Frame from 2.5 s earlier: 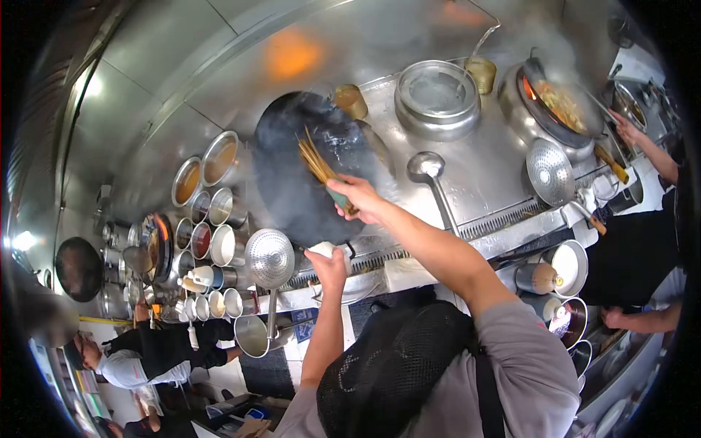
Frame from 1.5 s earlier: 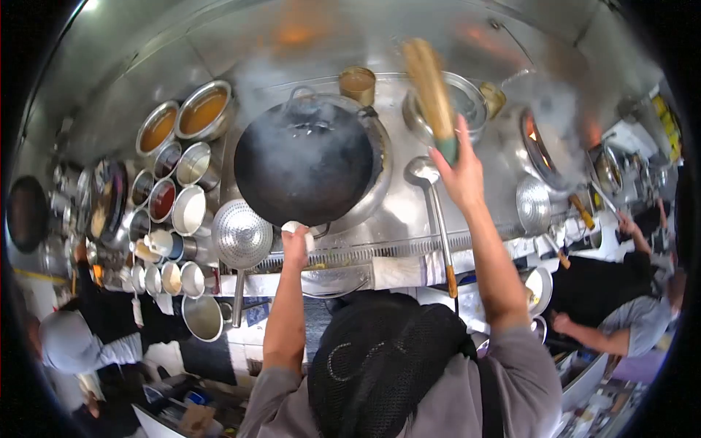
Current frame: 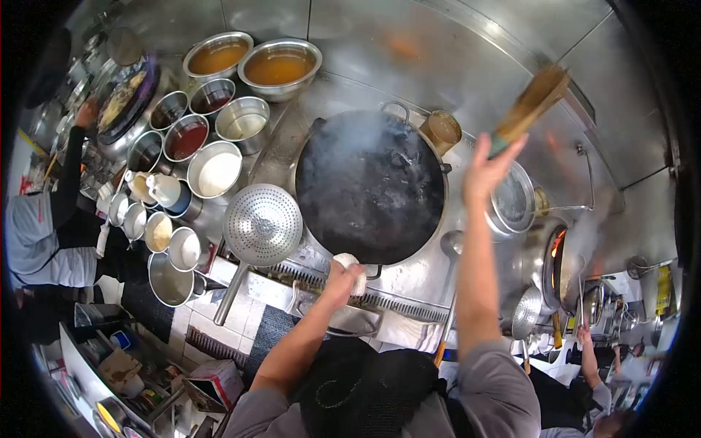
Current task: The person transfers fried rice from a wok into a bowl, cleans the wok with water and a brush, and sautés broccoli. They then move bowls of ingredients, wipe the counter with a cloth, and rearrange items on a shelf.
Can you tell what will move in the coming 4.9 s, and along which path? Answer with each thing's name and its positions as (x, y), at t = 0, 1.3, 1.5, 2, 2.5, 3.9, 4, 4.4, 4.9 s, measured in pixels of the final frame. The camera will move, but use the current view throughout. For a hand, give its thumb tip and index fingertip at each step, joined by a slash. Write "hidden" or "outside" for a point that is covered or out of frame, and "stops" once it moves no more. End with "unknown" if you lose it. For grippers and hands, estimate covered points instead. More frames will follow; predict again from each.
bamboo wok brush: (528, 109) (384, 211) (357, 217) (495, 206) (415, 292) stops
small white cloth: (352, 270) (348, 270) (347, 271) (293, 288) (268, 287) stops
steel ladle with wooden handle: (451, 296) (451, 296) (451, 296) (456, 291) (460, 286) hidden hidden (473, 275) (525, 243)
left hand: (359, 262)/(352, 254) (357, 258)/(351, 258) (356, 256)/(350, 259) (302, 280)/(293, 271) (271, 290)/(249, 272) (378, 281)/(375, 275) stops
right hand: (485, 132)/(527, 132) (411, 230)/(406, 207) (375, 245)/(373, 221) (468, 229)/(486, 224) (450, 305)/(466, 293) (525, 259)/(518, 250) (530, 272)/(520, 260) (473, 288)/(473, 269) (517, 250)/(527, 239)

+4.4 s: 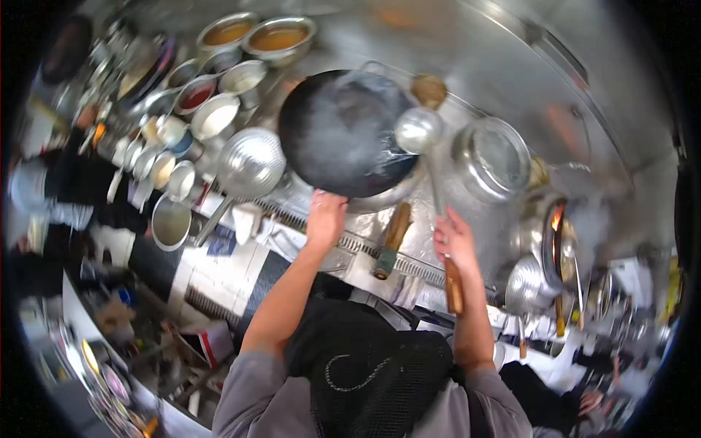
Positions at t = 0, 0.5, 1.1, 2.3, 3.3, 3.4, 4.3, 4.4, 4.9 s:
steel ladle with wooden handle: (439, 203) (515, 194) (510, 200) (512, 189) (506, 180) (511, 186) (456, 188) (449, 187) (507, 194)
right hand: (439, 216)/(443, 203) (504, 202)/(516, 193) (513, 204)/(514, 211) (512, 191)/(515, 198) (495, 195)/(509, 179) (501, 196)/(513, 183) (454, 206)/(452, 189) (439, 207)/(442, 187) (500, 196)/(507, 190)

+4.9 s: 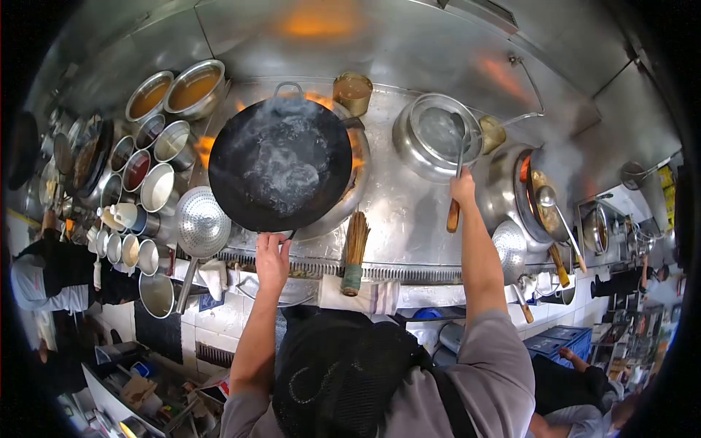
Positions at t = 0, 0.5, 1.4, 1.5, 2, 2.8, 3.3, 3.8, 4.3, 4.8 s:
steel ladle with wooden handle: (459, 170) (454, 192) (304, 214) (299, 215) (313, 237) (412, 258) (393, 256) (393, 259) (380, 283) (451, 227)
small steel bowl: hidden hidden outside outside outside (214, 140) (174, 400) hidden hidden hidden
broccoli florets: hidden hidden outside outside outside (283, 169) stops
left hand: (287, 241)/(283, 237) (286, 240)/(281, 237) outside outside outside (209, 167)/(206, 160) (190, 402)/(188, 402) outside (197, 321)/(196, 316) (271, 297)/(270, 290)
right hand: (455, 173)/(461, 164) (465, 194)/(468, 199) (335, 220)/(330, 200) (332, 221)/(327, 202) (318, 239)/(323, 214) (407, 283)/(419, 262) (389, 279)/(404, 254) (388, 270)/(403, 250) (379, 290)/(395, 271) (441, 232)/(453, 225)

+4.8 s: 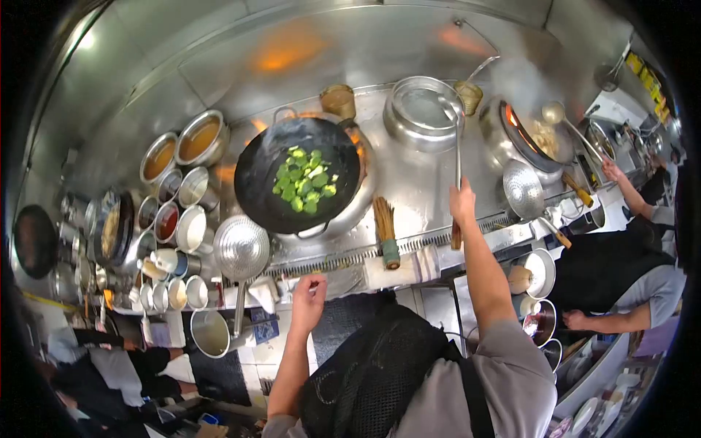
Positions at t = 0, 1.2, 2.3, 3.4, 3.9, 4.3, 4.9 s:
steel ladle with wooden handle: (458, 173) (444, 153) (423, 209) stops
left hand: (322, 281)/(320, 276) (452, 128)/(435, 119) (288, 390)/(287, 382) (363, 434)/(370, 427) (360, 393)/(366, 385) (357, 412)/(359, 403) outside/(399, 433)
right hand: (452, 184)/(461, 176) (439, 154)/(443, 150) (327, 379)/(288, 369) (265, 378)/(264, 370) (252, 400)/(253, 393) (270, 418)/(270, 412) (289, 429)/(286, 423)

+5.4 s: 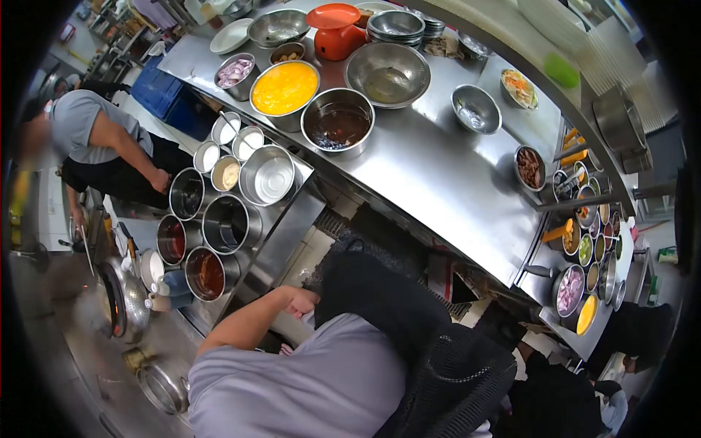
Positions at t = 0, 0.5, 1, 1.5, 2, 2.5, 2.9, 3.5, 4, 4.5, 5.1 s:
steel pot of dark sauce: (337, 122) (337, 122) (338, 122) (338, 122) (339, 120) (338, 120) (338, 120) (334, 118) (327, 111) stops
steel pot of beaten egg: (285, 90) (285, 90) (285, 90) (285, 90) (285, 90) (285, 90) (284, 89) (280, 85) (274, 82) stops
left hand: (308, 313)/(313, 314) (333, 231)/(328, 231) (327, 138)/(323, 136) (325, 137)/(325, 134) (324, 136)/(323, 134) (293, 119)/(298, 124) (281, 108)/(279, 113) (277, 106)/(277, 111) (272, 102)/(270, 106) (269, 100)/(267, 105) (326, 182)/(332, 186)
right hand: (446, 332)/(444, 334) (450, 330)/(449, 332) (448, 328)/(447, 331) (450, 331)/(448, 333) (451, 331)/(450, 333) (477, 275)/(473, 281) (384, 152)/(379, 161) (360, 125)/(356, 133) (354, 117)/(350, 123) (350, 110)/(345, 118) (403, 215)/(399, 220)

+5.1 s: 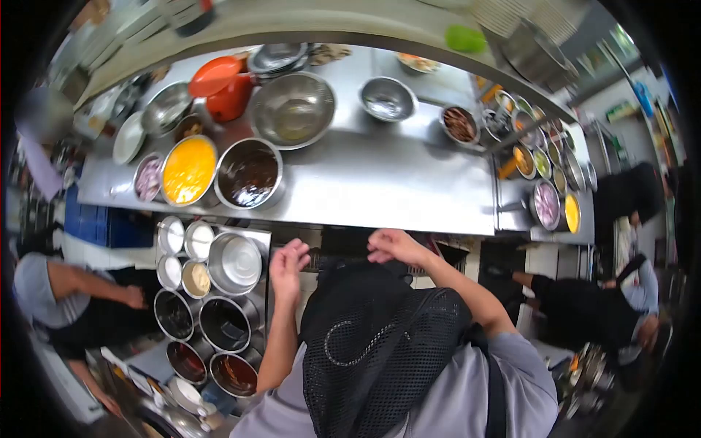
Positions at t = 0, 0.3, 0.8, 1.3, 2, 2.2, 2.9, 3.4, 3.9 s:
white and pink rag: hidden hidden hidden hidden hidden hidden (321, 193) (395, 228) (440, 211)
left hand: (290, 245)/(297, 244) (359, 236)/(359, 237) (390, 291)/(377, 292) (384, 316)/(376, 316) (384, 330)/(368, 316) (371, 350)/(350, 333) (362, 347)/(332, 338) (362, 340)/(332, 329) (341, 327)/(319, 317)
right hand: (373, 235)/(371, 240) (439, 312)/(444, 311) (438, 328)/(437, 327) (438, 317)/(437, 318) (440, 284)/(442, 274) (401, 283)/(404, 269) (319, 199)/(323, 183) (394, 233)/(398, 221) (452, 230)/(461, 209)

